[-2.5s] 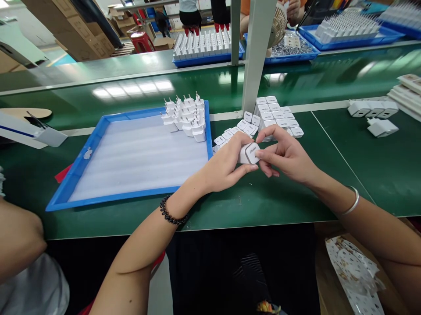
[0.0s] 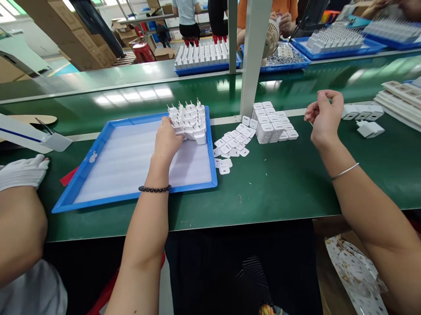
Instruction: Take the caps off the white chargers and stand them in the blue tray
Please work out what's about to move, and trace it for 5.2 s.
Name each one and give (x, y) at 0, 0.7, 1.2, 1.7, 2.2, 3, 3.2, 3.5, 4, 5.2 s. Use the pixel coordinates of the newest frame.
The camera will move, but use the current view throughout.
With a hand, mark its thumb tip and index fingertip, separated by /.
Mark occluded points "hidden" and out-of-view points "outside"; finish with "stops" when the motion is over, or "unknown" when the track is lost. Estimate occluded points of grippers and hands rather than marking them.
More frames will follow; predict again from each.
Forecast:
white charger: (370, 129) (354, 108) (344, 94) (235, 141) (230, 137) (240, 148) (240, 150) (240, 150) (243, 152) (246, 155)
white charger cap: hidden hidden hidden hidden hidden (254, 146) (251, 149) (251, 149) (251, 152) (252, 155)
left hand: (183, 137)/(175, 122) (191, 137)/(178, 129) (192, 131)/(176, 116) (237, 146)/(237, 136) (246, 147)/(236, 131) (254, 161)/(255, 141) (254, 163)/(256, 144) (255, 163)/(255, 146) (258, 166)/(252, 152) (259, 170)/(255, 153)
right hand: (318, 94)/(323, 96) (377, 127)/(394, 112) (323, 98)/(336, 92) (242, 141)/(239, 138) (227, 172)/(232, 167) (254, 148)/(251, 141) (251, 149)/(249, 144) (251, 150)/(248, 144) (251, 153)/(251, 136) (249, 156)/(251, 139)

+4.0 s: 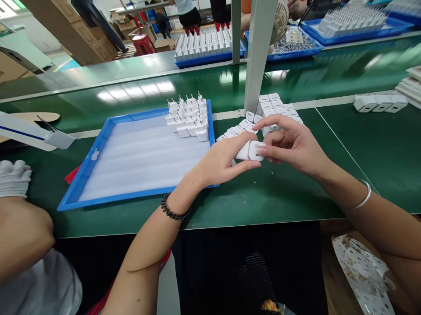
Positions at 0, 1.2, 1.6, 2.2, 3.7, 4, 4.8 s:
white charger: (247, 151) (250, 154) (250, 152) (245, 159) hidden (168, 123) (172, 133)
white charger: hidden hidden hidden hidden (395, 122) (395, 122) (254, 140)
white charger cap: (257, 151) (258, 154) (258, 152) (249, 159) hidden hidden hidden
left hand: (264, 166)/(257, 150) (264, 170)/(260, 151) (265, 167)/(261, 150) (262, 170)/(258, 159) unknown
right hand: (256, 152)/(256, 133) (254, 155)/(256, 136) (255, 155)/(258, 136) (263, 133)/(253, 132) (309, 84)/(296, 100) (327, 84)/(333, 83) (248, 151)/(247, 120)

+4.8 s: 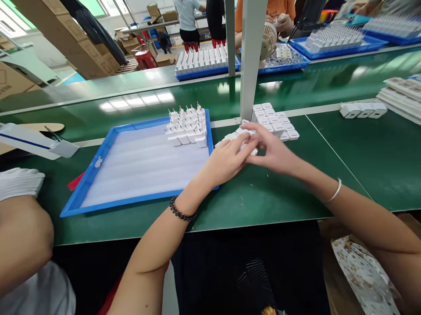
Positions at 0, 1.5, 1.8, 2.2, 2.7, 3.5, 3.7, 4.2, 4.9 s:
white charger: (250, 145) (240, 143) (243, 150) (244, 150) (244, 151) (246, 154) stops
white charger cap: hidden (253, 141) (249, 146) (248, 147) (248, 149) (249, 151) (249, 151) (247, 154) (246, 156)
left hand: (248, 156)/(255, 139) (249, 153)/(247, 135) (255, 159)/(256, 139) (256, 159)/(255, 141) (256, 160)/(256, 142) (258, 163)/(258, 146) (258, 163)/(257, 146) (257, 165)/(257, 149) (258, 167)/(256, 154)
right hand: (244, 155)/(243, 127) (253, 142)/(254, 136) (250, 147)/(253, 139) (248, 153)/(254, 142) (247, 152)/(253, 143) (246, 156)/(256, 150) (246, 157)/(256, 151) (244, 157)/(254, 144) (256, 140)/(259, 140)

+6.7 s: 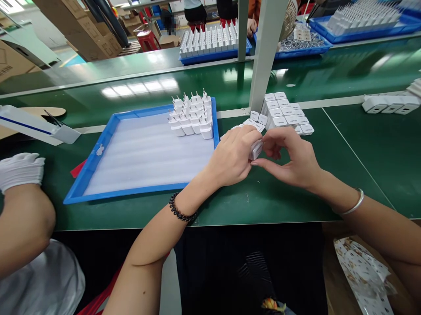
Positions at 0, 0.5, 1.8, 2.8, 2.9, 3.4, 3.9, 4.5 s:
white charger cap: (257, 149) (265, 153) (270, 138) (268, 142) (268, 141) (263, 144) (264, 145) (263, 148)
right hand: (253, 163)/(262, 146) (255, 160)/(267, 157) (268, 146)/(275, 138) (267, 150)/(272, 143) (268, 148)/(273, 142) (264, 149)/(265, 141) (263, 150)/(266, 141) (262, 149)/(270, 139)

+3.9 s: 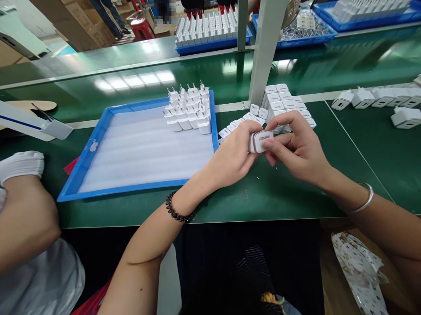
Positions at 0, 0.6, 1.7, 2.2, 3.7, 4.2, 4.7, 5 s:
white charger: (255, 143) (256, 144) (256, 144) (255, 143) (184, 121) (192, 121) (193, 125) (193, 129)
white charger: (407, 118) (407, 118) (407, 118) (407, 118) (407, 118) (407, 118) (377, 65) (257, 135)
left hand: (261, 151)/(267, 132) (261, 151)/(269, 136) (263, 153)/(268, 136) (264, 152)/(266, 135) (194, 128)/(184, 116) (195, 132)/(191, 113) (227, 117)/(223, 95) (255, 142)/(261, 125)
right hand: (264, 145)/(267, 136) (262, 145)/(271, 134) (260, 144)/(269, 135) (258, 144)/(270, 136) (312, 84)/(302, 102) (364, 71)/(393, 72) (350, 80)/(379, 64) (248, 140)/(253, 123)

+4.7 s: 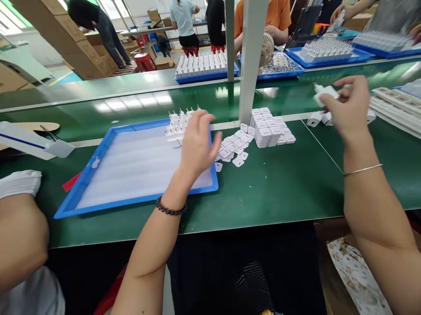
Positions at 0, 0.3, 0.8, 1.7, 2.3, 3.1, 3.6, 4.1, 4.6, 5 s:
white charger: (327, 95) (245, 148) (227, 139) (242, 146) (241, 148) (242, 148) (242, 148) (244, 149) (245, 151) (246, 152)
white charger cap: hidden hidden (238, 158) (251, 144) (251, 145) (251, 145) (249, 146) (248, 148) stops
left hand: (220, 135)/(217, 118) (245, 154)/(249, 140) (235, 142)/(232, 127) (251, 158)/(252, 139) (253, 158)/(252, 139) (252, 159)/(252, 139) (251, 158)/(251, 141) (250, 161)/(253, 142) (251, 160)/(255, 145) (251, 161)/(254, 146)
right hand: (314, 105)/(331, 94) (239, 152)/(242, 139) (237, 162)/(238, 161) (256, 143)/(257, 141) (255, 145)/(259, 144) (255, 145)/(258, 143) (253, 146)/(256, 142) (251, 147)/(255, 139) (250, 150)/(255, 143) (249, 151)/(254, 144)

